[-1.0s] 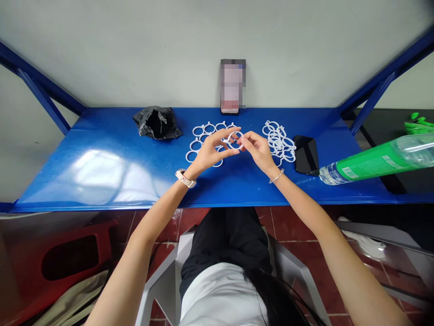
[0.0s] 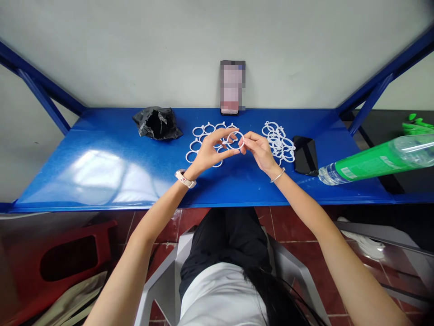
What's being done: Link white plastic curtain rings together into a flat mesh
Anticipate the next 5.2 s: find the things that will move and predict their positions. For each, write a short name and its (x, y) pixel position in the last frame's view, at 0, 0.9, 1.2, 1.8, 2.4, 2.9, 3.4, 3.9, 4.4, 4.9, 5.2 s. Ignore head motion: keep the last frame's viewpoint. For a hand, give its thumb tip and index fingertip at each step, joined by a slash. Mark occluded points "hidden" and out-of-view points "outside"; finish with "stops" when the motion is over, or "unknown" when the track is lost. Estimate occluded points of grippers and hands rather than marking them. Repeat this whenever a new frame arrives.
white plastic curtain ring: hidden hidden hidden hidden hidden (275, 122) (240, 145) (230, 138) (228, 141) stops
left hand: (241, 152)/(240, 131) (234, 148)/(230, 137) (236, 147)/(230, 140) (238, 152)/(239, 141) (236, 160)/(240, 149) (231, 159)/(236, 148) (235, 152)/(240, 141) (232, 146)/(229, 146) (233, 150)/(227, 150) (234, 151)/(227, 148) (235, 152)/(231, 138)
right hand: (242, 138)/(240, 145) (234, 141)/(236, 141) (239, 144)/(239, 145) (244, 140)/(240, 140) (271, 128)/(270, 131) (277, 117)/(276, 125) (235, 137)/(237, 144) (237, 139)/(237, 134) (237, 144)/(236, 138) (236, 144)/(235, 144) (237, 144)/(236, 142)

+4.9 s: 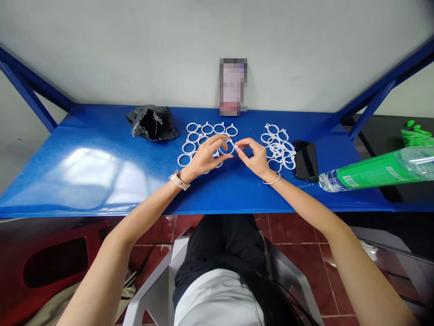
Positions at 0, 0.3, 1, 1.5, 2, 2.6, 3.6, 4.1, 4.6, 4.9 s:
left hand: (233, 155)/(226, 151) (234, 156)/(230, 142) (232, 154)/(232, 133) (233, 157)/(234, 141) (237, 161)/(237, 141) (236, 159)/(235, 139) (233, 155)/(233, 140) (234, 156)/(231, 142) (234, 155)/(232, 140) (234, 156)/(234, 138)

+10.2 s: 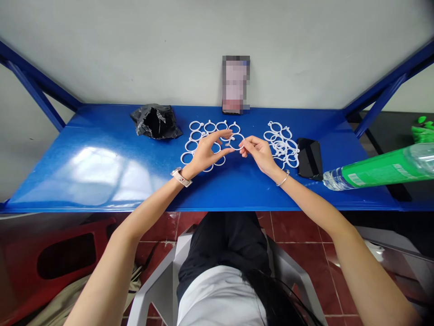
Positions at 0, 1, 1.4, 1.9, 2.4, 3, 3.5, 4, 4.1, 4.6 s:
left hand: (236, 152)/(234, 133) (228, 145)/(229, 145) (230, 147)/(231, 148) (231, 149)/(231, 149) (229, 148)/(230, 148) (227, 152)/(225, 154) (226, 151)/(223, 154) (224, 146)/(222, 149) stops
right hand: (243, 141)/(240, 147) (243, 141)/(240, 147) (233, 155)/(233, 134) (233, 155)/(235, 139) (232, 156)/(235, 139) (235, 152)/(230, 139) (263, 132)/(263, 124) (277, 130)/(274, 134) (277, 131)/(273, 135) (271, 129)/(272, 135)

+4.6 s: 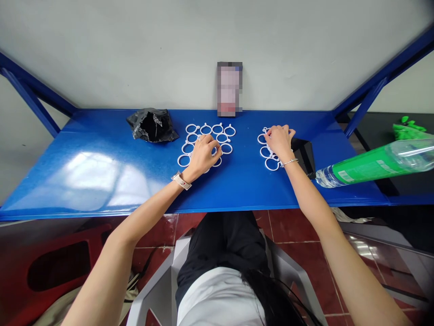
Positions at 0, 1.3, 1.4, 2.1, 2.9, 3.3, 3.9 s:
white plastic curtain ring: (271, 133) (229, 153) (229, 154) (227, 150) (227, 147) (228, 148) (231, 155)
left hand: (218, 148)/(218, 151) (236, 159)/(234, 146) (235, 159)/(235, 147) (229, 156)/(235, 140) (226, 152)/(232, 138) (228, 152)/(232, 137) (235, 160)/(236, 144)
right hand: (265, 130)/(266, 137) (233, 149)/(231, 155) (232, 151)/(230, 156) (234, 148)/(229, 146) (236, 147)/(233, 146) (236, 147)/(233, 144) (232, 157)/(227, 152)

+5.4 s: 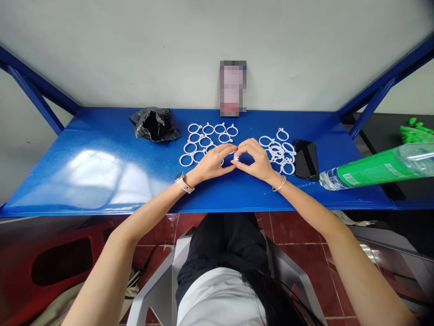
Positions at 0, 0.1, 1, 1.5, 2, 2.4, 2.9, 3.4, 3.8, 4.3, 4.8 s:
white plastic curtain ring: (235, 157) (234, 155) (232, 151) (232, 150) (232, 153) (232, 153) (231, 150) (231, 148) (231, 150) (232, 152) (231, 148)
left hand: (236, 164)/(240, 151) (237, 162)/(239, 147) (236, 159)/(237, 139) (237, 160)/(235, 141) (238, 162)/(233, 147) (238, 162)/(232, 149) (236, 158)/(234, 142) (235, 157)/(236, 138) (237, 160)/(236, 142) (237, 161)/(237, 143) (235, 157)/(235, 139)
right hand: (232, 159)/(236, 159) (234, 157)/(238, 156) (241, 149)/(237, 148) (241, 148)/(240, 150) (240, 149)/(240, 152) (239, 149)/(241, 153) (239, 148)/(238, 148) (239, 148)/(237, 145) (240, 149)/(239, 150) (241, 149)/(241, 154) (240, 148)/(239, 147)

